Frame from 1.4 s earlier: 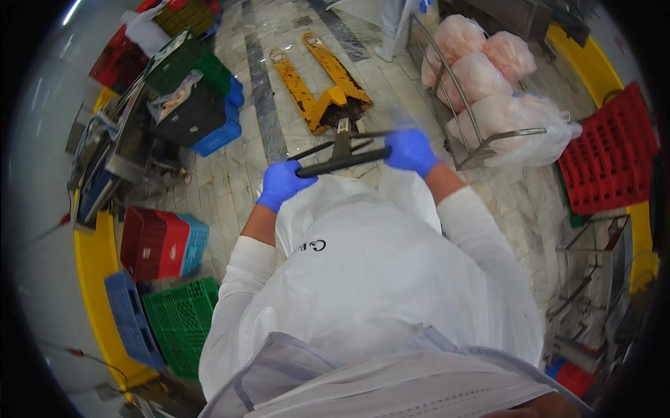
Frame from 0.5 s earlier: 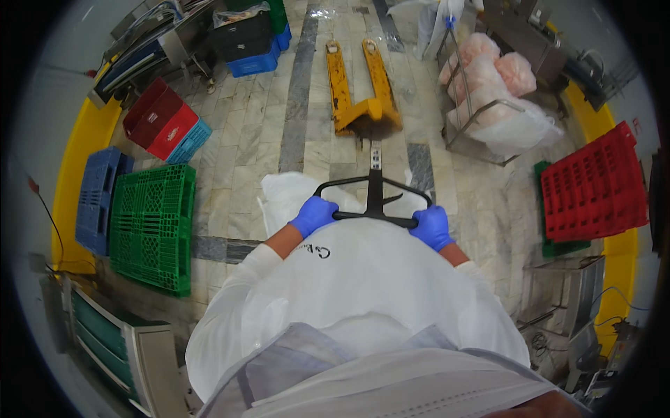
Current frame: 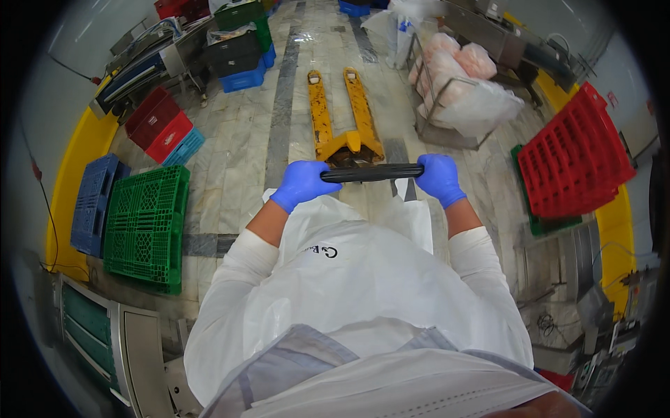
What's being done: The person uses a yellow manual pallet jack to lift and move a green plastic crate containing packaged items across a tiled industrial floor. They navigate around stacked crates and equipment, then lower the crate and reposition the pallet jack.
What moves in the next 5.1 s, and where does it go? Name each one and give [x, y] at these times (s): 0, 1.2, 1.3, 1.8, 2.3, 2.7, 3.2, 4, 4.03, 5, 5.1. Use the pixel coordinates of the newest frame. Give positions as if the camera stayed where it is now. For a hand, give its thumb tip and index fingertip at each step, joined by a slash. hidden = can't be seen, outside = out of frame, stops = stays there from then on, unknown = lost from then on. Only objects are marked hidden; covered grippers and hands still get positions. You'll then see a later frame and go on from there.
yellow manual pallet jack: [350, 144] [387, 360] [390, 388] outside outside outside outside outside outside hidden hidden
left hand: [340, 190]/[325, 181] [348, 416]/[339, 411] outside outside outside outside outside unknown
right hand: [420, 175]/[420, 172] [413, 412]/[414, 407] [420, 417]/[421, 412] outside outside unknown

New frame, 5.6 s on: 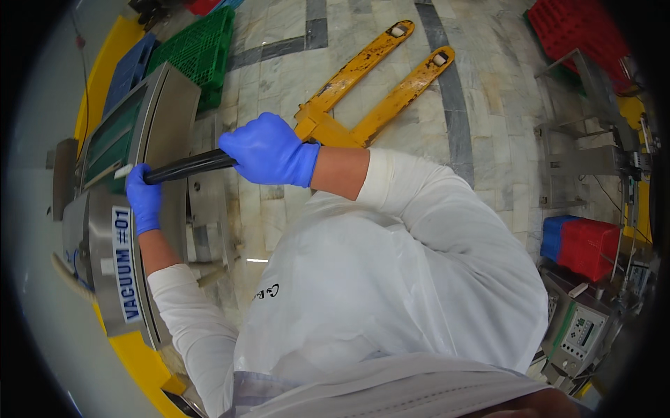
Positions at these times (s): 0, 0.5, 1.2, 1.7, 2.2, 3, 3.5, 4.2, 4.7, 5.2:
yellow manual pallet jack: [327, 127] [275, 80] [285, 28] outside outside outside outside outside outside outside
left hand: [155, 175]/[149, 170] [205, 22]/[202, 20] outside outside outside outside outside outside outside outside
right hand: [239, 161]/[239, 151] outside outside outside outside outside outside outside outside outside

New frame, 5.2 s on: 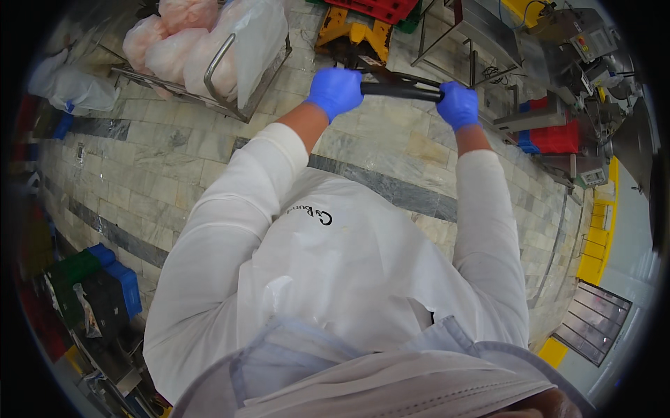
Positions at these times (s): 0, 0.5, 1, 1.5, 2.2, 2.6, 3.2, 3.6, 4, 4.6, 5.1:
yellow manual pallet jack: [355, 40] [362, 11] [343, 7] outside outside [338, 2] [338, 7] [331, 5] [335, 11] [331, 10] [329, 9]
left hand: [356, 85]/[353, 83] [347, 98]/[349, 80] [218, 249]/[213, 255] [255, 287]/[255, 288] [232, 255]/[232, 256] [252, 262]/[252, 263] [249, 253]/[250, 253] [235, 259]/[235, 262] [258, 246]/[256, 247] [253, 246]/[254, 245] [245, 268]/[246, 268]
right hand: [441, 96]/[442, 95] [418, 99]/[421, 95] [345, 100]/[357, 94] [364, 15]/[372, 12] [368, 12]/[382, 10] [346, 75]/[355, 72] [348, 82]/[357, 79] outside [354, 68]/[363, 62] [354, 69]/[361, 64] [370, 9]/[381, 7]

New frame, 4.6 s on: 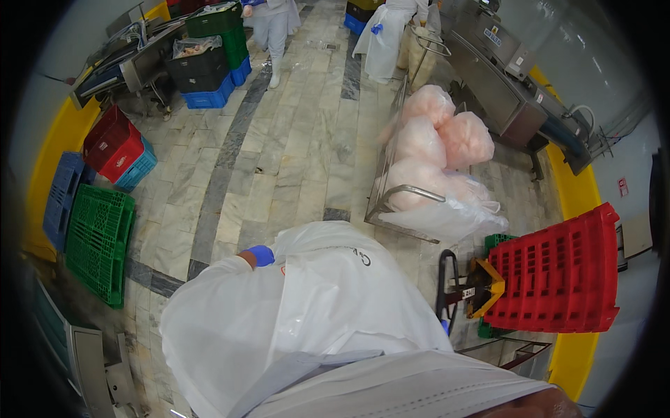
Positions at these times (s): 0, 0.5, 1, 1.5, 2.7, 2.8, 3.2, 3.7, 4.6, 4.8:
yellow manual pallet jack: [483, 288] [482, 288] [490, 294] [486, 292] [500, 294] [499, 289] [505, 275] [501, 272] [492, 241] [483, 244]
metal cart loaded with pink bags: [434, 167] [434, 167] [434, 167] [434, 167] [434, 167] [434, 167] [443, 186] [442, 165] [443, 143] [441, 138]
left hand: [271, 260]/[271, 259] [250, 252]/[249, 251] [261, 262]/[259, 260] [275, 257]/[276, 255] [302, 227]/[301, 220] [329, 224]/[330, 213] [423, 204]/[422, 194] [424, 178]/[416, 174] [427, 149]/[426, 144] [401, 143]/[405, 127]
right hand: [436, 321]/[442, 324] [489, 318]/[493, 324] [460, 315]/[464, 321] [410, 322]/[420, 325] [486, 317]/[491, 326] [470, 317]/[476, 325] [489, 325]/[495, 331] [468, 330]/[473, 336] [427, 287]/[436, 296] [483, 298]/[487, 306]

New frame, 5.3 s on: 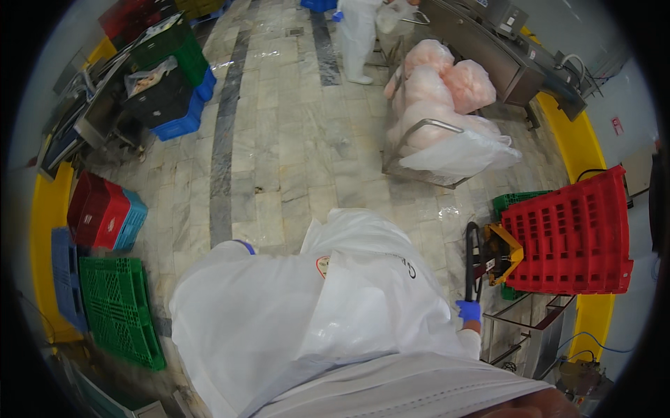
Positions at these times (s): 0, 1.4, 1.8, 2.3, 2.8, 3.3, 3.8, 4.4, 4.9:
yellow manual pallet jack: [499, 254] [384, 293] [340, 357] outside outside outside outside outside outside
stack of red plastic pallets on a green pallet: [569, 238] [500, 290] [467, 373] outside outside outside outside hidden hidden
left hand: [256, 253]/[249, 249] [195, 248]/[198, 249] [192, 316]/[190, 312] [175, 353]/[174, 347] [187, 388]/[186, 384] outside/[198, 415] outside outside unknown
right hand: [457, 301]/[461, 303] [401, 353]/[406, 352] [359, 378]/[366, 369] outside/[261, 409] outside outside outside outside outside

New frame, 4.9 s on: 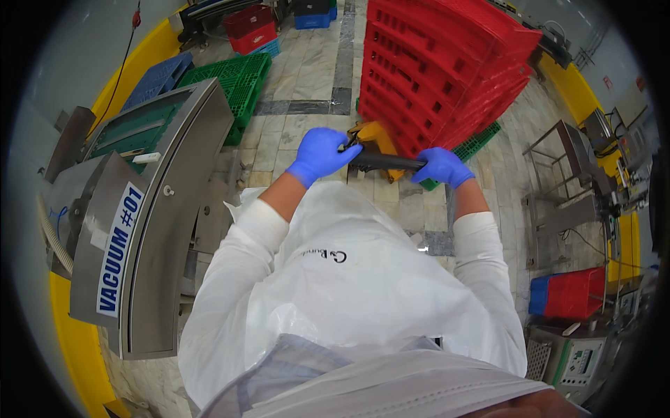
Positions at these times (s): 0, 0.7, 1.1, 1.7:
yellow manual pallet jack: [375, 146] [368, 321] [348, 413] outside
stack of red plastic pallets on a green pallet: [438, 71] [459, 248] [413, 399] outside
left hand: [357, 150]/[341, 151] [306, 344]/[289, 343] outside outside
right hand: [415, 181]/[419, 169] [370, 367]/[379, 352] outside outside

